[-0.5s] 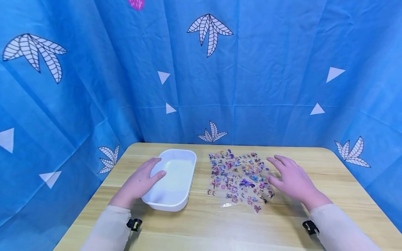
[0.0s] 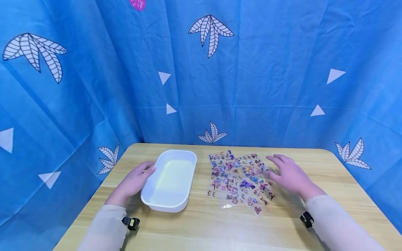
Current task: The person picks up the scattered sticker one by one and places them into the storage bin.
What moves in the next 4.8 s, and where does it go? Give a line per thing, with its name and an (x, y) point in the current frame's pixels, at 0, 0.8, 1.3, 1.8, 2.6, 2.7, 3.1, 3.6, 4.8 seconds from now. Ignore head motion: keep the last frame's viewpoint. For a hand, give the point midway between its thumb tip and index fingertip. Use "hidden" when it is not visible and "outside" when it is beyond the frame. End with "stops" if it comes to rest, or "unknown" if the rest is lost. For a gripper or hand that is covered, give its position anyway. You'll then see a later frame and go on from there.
clear sticker sheet with small cartoon figures: (249, 167) (249, 167) (249, 167) (249, 167) (250, 166) (251, 166) (251, 166) (252, 166) (257, 152)
left hand: (151, 164) (150, 169) (151, 173) stops
right hand: (264, 164) (263, 153) (259, 151) (257, 151) (253, 155) (253, 154) (255, 156) (258, 157) (266, 144)

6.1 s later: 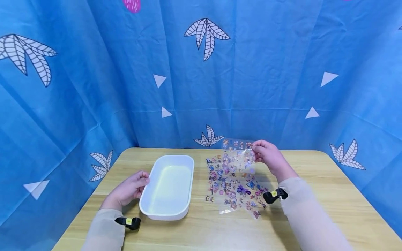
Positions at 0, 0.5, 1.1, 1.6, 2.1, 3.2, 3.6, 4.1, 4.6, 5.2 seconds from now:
clear sticker sheet with small cartoon figures: (239, 156) (224, 163) (210, 170) (195, 174) (181, 179) (171, 196) stops
right hand: (250, 148) (235, 154) (222, 161) (208, 166) (196, 172) (190, 177) (191, 176) (193, 174) (198, 171) (204, 170)

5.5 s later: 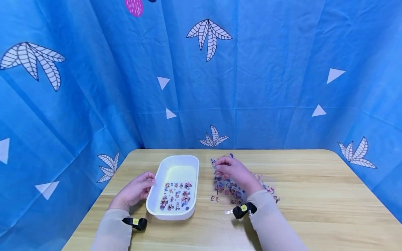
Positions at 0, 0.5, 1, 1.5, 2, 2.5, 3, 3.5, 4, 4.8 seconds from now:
clear sticker sheet with colorful ponies: (258, 186) (258, 186) (258, 186) (258, 186) (258, 186) (258, 186) (256, 184) (255, 184) (255, 184) (249, 183)
right hand: (214, 167) (229, 164) (243, 164) (251, 163) (248, 166) (246, 171) (245, 172) (246, 173) stops

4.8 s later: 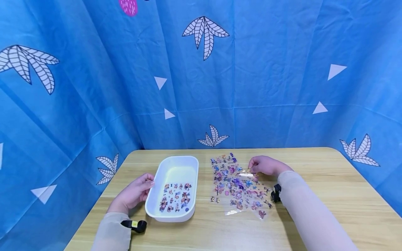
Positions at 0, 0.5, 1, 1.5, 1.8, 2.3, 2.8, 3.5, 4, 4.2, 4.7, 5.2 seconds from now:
clear sticker sheet with colorful ponies: (249, 184) (248, 179) (246, 173) (238, 171) (230, 172) (218, 175) (202, 180) (185, 183) (184, 190) (178, 195) stops
right hand: (249, 171) (251, 164) (251, 158) (245, 157) (239, 159) (228, 163) (211, 169) (196, 174) (192, 177) (193, 177) (197, 174) (206, 171)

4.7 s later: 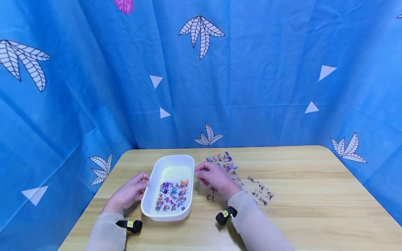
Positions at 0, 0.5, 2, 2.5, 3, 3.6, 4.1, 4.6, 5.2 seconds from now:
right hand: (193, 173) (202, 169) (243, 165) (249, 170) (249, 173) (247, 177) (249, 178) stops

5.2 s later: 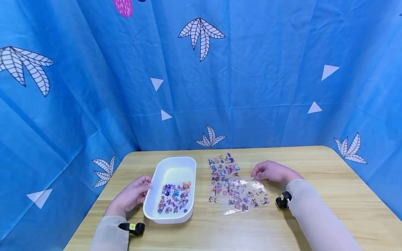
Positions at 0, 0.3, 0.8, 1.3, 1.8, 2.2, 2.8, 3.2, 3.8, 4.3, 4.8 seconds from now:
clear sticker sheet with brownish cartoon figures: (251, 194) (248, 192) (245, 190) (237, 188) (224, 186) (205, 182) (184, 183) (179, 185) (178, 191) (178, 192) (176, 199)
right hand: (253, 178) (255, 177) (250, 172) (240, 168) (226, 165) (209, 163) (195, 164) (191, 169) (190, 173) stops

